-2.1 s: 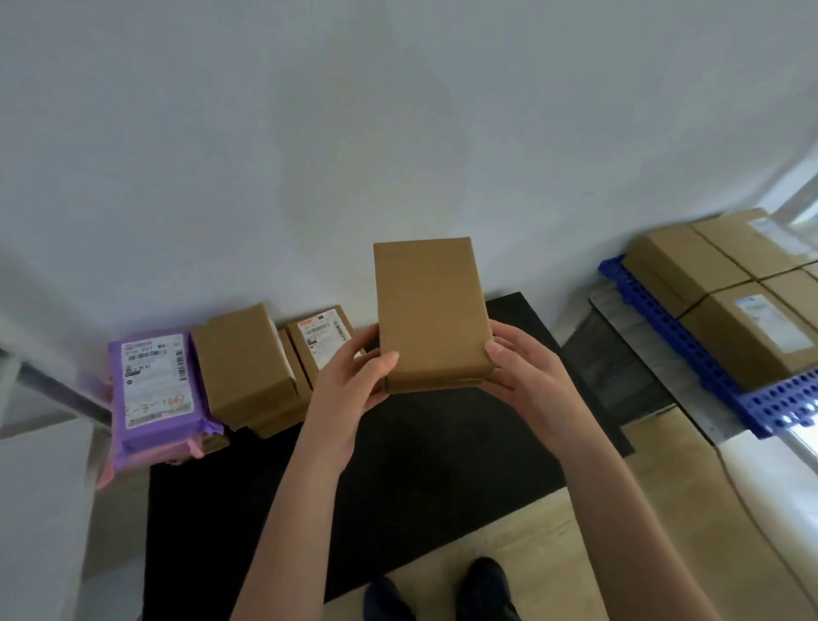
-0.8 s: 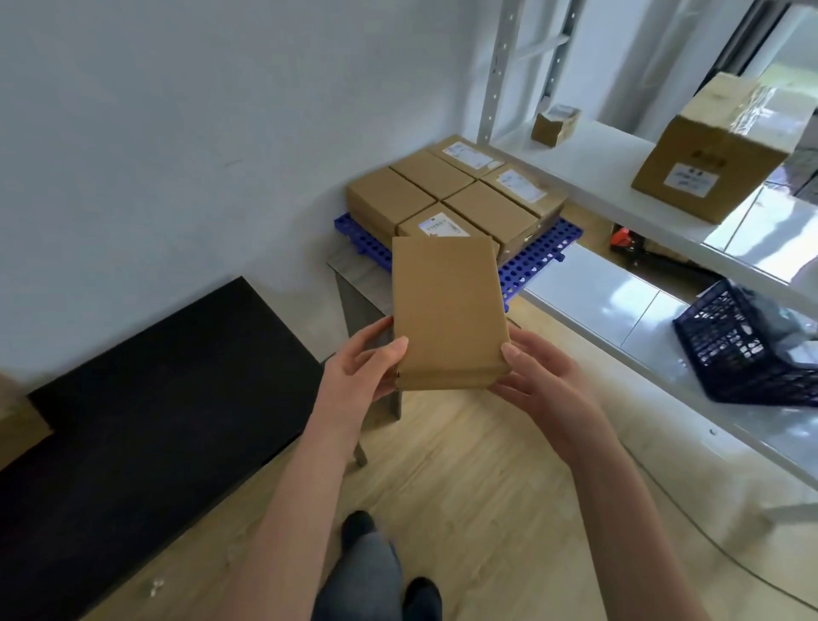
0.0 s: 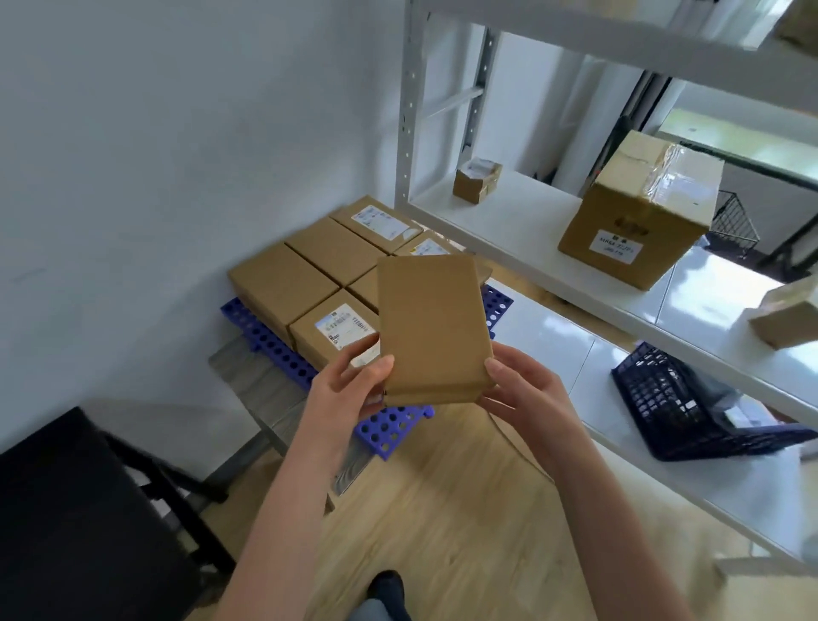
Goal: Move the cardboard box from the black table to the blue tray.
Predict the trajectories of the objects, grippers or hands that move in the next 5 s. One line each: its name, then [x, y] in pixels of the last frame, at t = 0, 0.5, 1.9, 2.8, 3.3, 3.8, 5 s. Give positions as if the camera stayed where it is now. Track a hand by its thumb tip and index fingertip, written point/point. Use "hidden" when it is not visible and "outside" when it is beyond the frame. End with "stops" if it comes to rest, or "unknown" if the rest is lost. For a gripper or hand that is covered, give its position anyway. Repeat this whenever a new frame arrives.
plain cardboard box: [435, 328] [454, 249] [378, 197] [374, 207] [389, 188] [389, 188] hidden
left hand: [393, 365]/[388, 335] [428, 274]/[415, 267] [376, 220]/[363, 220] [375, 225]/[356, 233] [371, 216]/[359, 211] [366, 250]/[361, 240] outside
right hand: [481, 362]/[470, 342] [495, 267]/[481, 262] [403, 203]/[390, 195] [399, 212]/[387, 211] [393, 191]/[378, 175] [379, 219]/[368, 214] [120, 584]/[80, 616]

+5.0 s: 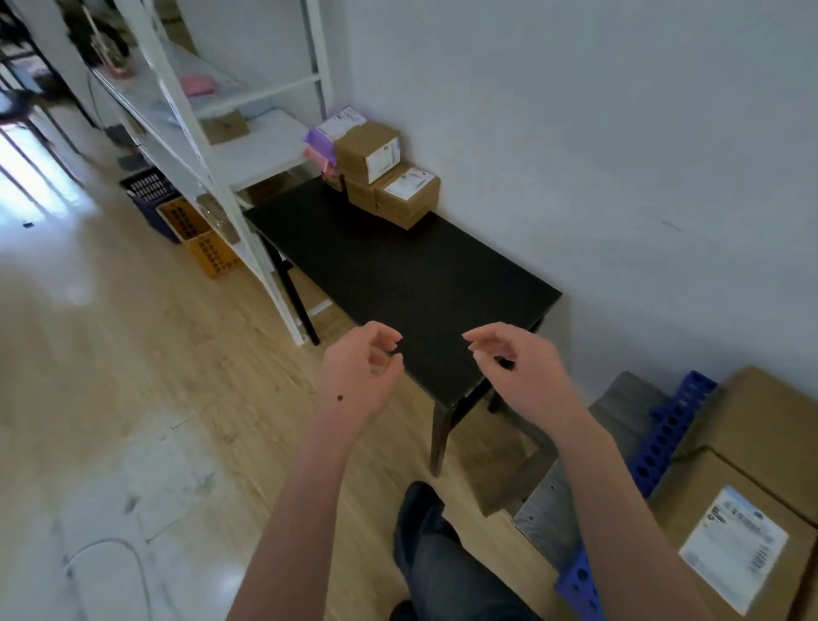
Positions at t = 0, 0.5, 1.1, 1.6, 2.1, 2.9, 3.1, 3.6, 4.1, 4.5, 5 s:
cardboard box with white shipping label: [409, 195] [409, 195] [409, 195] [409, 195] [409, 195] [407, 224] [409, 216] [425, 156] [440, 132] [454, 158] [473, 228]
left hand: [399, 353]/[399, 334] [394, 229]/[398, 211] [366, 173]/[370, 160] [374, 184]/[382, 171] [387, 196]/[392, 188] [384, 213]/[382, 209] [383, 204]/[381, 199] [384, 137]/[391, 131] [386, 113]/[405, 111] [396, 127]/[417, 121] [413, 181]/[452, 189]
right hand: [472, 352]/[460, 337] [444, 234]/[437, 220] [400, 172]/[397, 163] [392, 176]/[397, 165] [391, 198]/[416, 193] [402, 216]/[415, 220] [407, 208]/[421, 212] [421, 153]/[433, 153] [418, 113]/[445, 123] [421, 152]/[454, 158] [422, 221]/[461, 231]

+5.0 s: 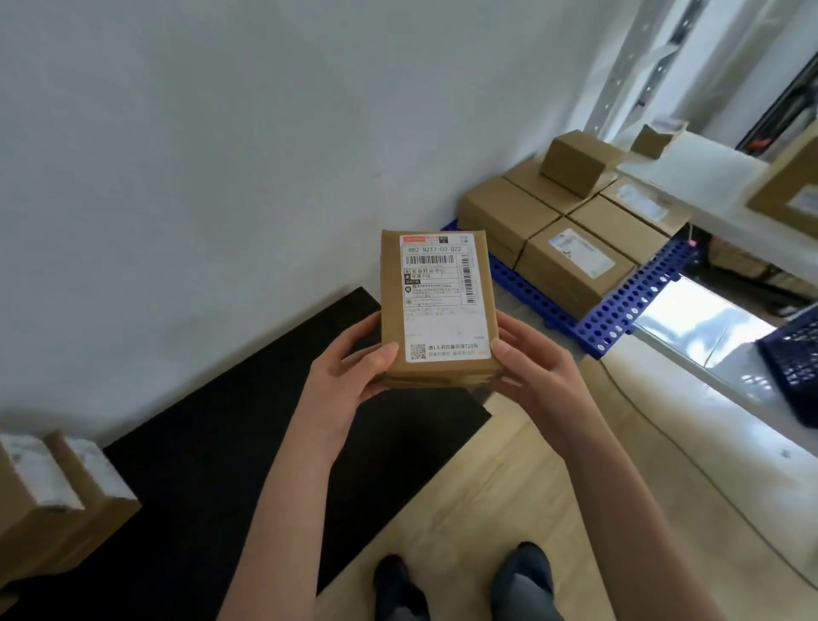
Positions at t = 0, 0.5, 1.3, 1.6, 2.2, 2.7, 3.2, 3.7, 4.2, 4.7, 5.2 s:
cardboard box with white shipping label: [438, 307] [647, 310] [815, 271] [786, 215] [716, 160] [684, 158] [657, 184] [648, 184] [663, 175] stops
left hand: [398, 353]/[387, 313] [635, 344]/[591, 310] [812, 290]/[760, 272] [780, 227]/[734, 221] [727, 165]/[688, 165] [702, 169]/[673, 165] [668, 198]/[637, 198] [655, 199]/[626, 197] [658, 188]/[648, 185] [699, 182]/[705, 172] [740, 222]/[754, 203]
right hand: [491, 347]/[484, 312] [721, 344]/[685, 319] outside outside/[817, 221] [751, 169]/[729, 166] [711, 159]/[691, 157] [683, 184]/[669, 179] [671, 185]/[657, 181] [680, 164]/[663, 160] [693, 151]/[698, 137] [703, 180]/[706, 169]

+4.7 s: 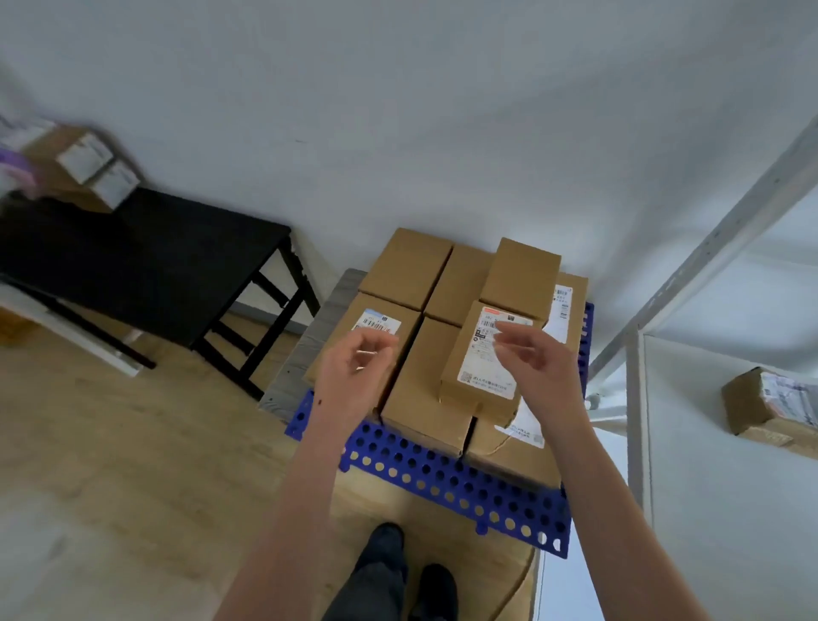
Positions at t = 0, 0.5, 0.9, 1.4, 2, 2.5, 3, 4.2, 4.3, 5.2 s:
cardboard box with side label: [67, 156] [67, 156] [67, 156] [67, 156] [67, 156] [67, 156] [67, 156] [72, 155] [71, 154] [25, 98]
left hand: [392, 352]/[396, 345] [261, 379]/[263, 366] [103, 383]/[98, 370] outside outside outside outside [29, 153]/[37, 155] [25, 151]/[34, 154] outside
right hand: [495, 346]/[494, 326] [388, 351]/[380, 332] [232, 340]/[213, 326] [51, 303]/[19, 289] outside outside [14, 152]/[9, 142] [54, 154]/[79, 161] [56, 153]/[76, 158] outside/[26, 107]

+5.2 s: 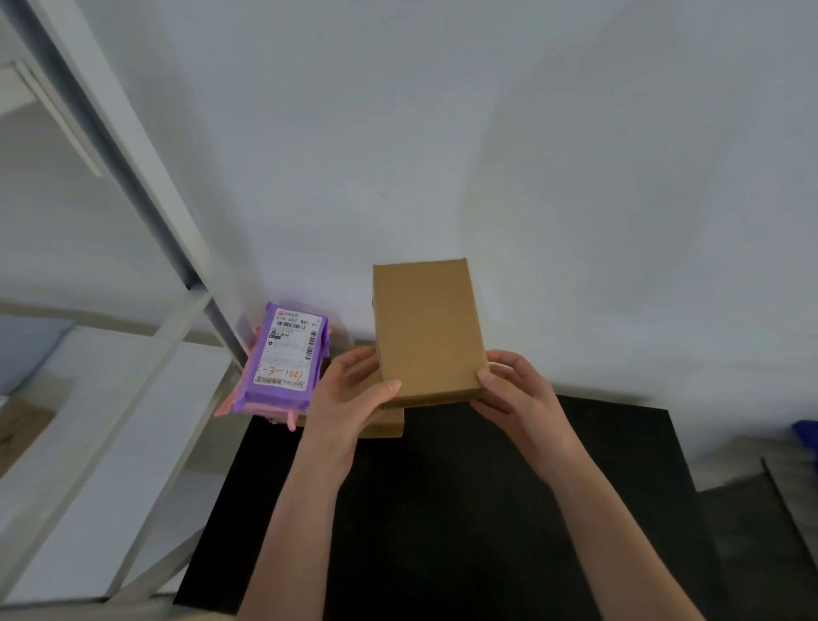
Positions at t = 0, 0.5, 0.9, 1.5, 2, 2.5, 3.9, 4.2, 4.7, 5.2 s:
cardboard box with side label: [429, 332] [509, 346] [692, 428] outside outside outside outside outside outside outside
left hand: [405, 384]/[379, 348] [468, 402]/[455, 350] [655, 480]/[617, 413] outside outside outside outside outside outside outside
right hand: [479, 377]/[476, 360] [557, 407]/[552, 380] [764, 524]/[738, 479] outside outside outside outside outside outside outside

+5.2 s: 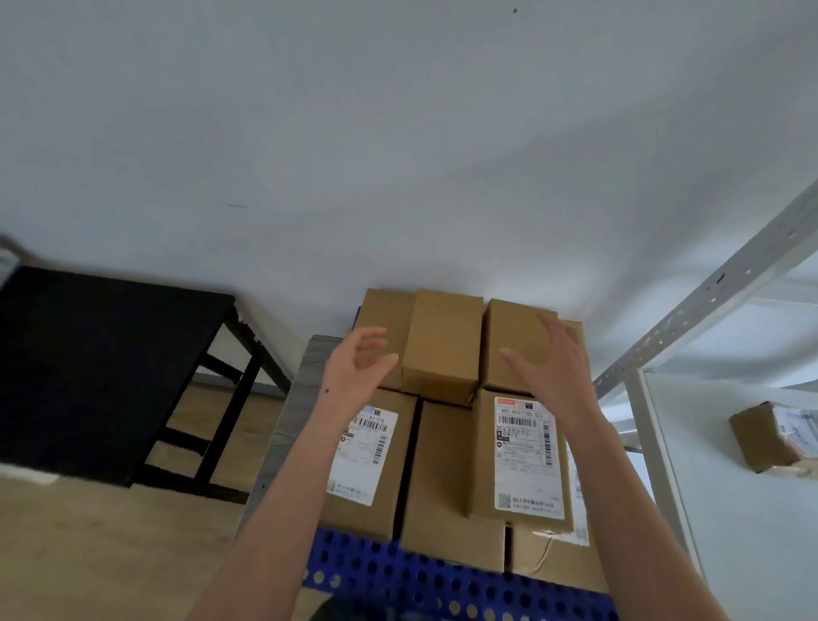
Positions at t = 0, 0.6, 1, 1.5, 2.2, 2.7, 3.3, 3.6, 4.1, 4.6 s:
left hand: [398, 357]/[391, 332] [210, 410]/[209, 396] outside outside outside outside outside outside outside outside
right hand: [502, 348]/[539, 309] [337, 375]/[328, 353] [74, 438]/[64, 415] outside outside outside outside outside outside outside

